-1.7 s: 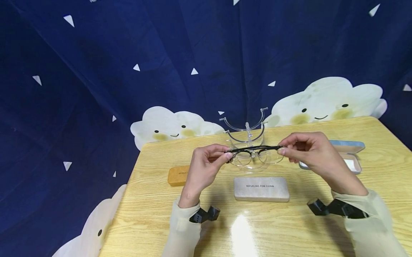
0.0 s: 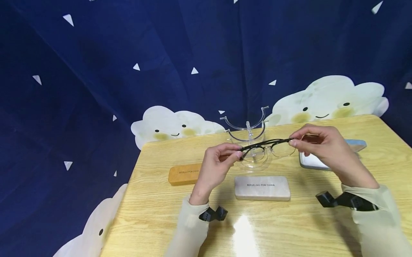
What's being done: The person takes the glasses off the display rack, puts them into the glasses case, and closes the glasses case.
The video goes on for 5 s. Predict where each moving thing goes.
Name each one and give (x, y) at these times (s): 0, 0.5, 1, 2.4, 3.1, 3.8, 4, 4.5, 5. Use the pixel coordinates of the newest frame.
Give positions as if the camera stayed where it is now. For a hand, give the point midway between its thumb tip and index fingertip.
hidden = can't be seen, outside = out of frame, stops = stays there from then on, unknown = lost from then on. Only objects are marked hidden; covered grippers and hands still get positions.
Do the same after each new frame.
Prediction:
black-framed glasses: (267, 147) (286, 151) (302, 153) (333, 156) (330, 158) stops
left hand: (244, 151) (264, 157) (281, 154) (311, 151) (309, 153) (305, 150) (301, 145) (304, 139) (307, 140)
right hand: (292, 141) (308, 143) (323, 149) (356, 154) (356, 156) (358, 156) (360, 156) (362, 145) (361, 146)

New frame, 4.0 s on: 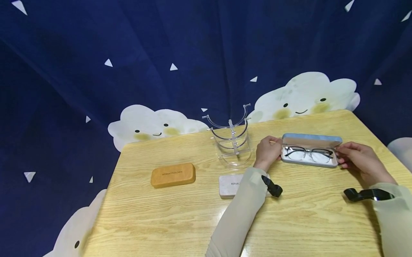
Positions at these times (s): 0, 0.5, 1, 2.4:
right hand: (336, 149) (337, 139) (336, 140) (333, 152)

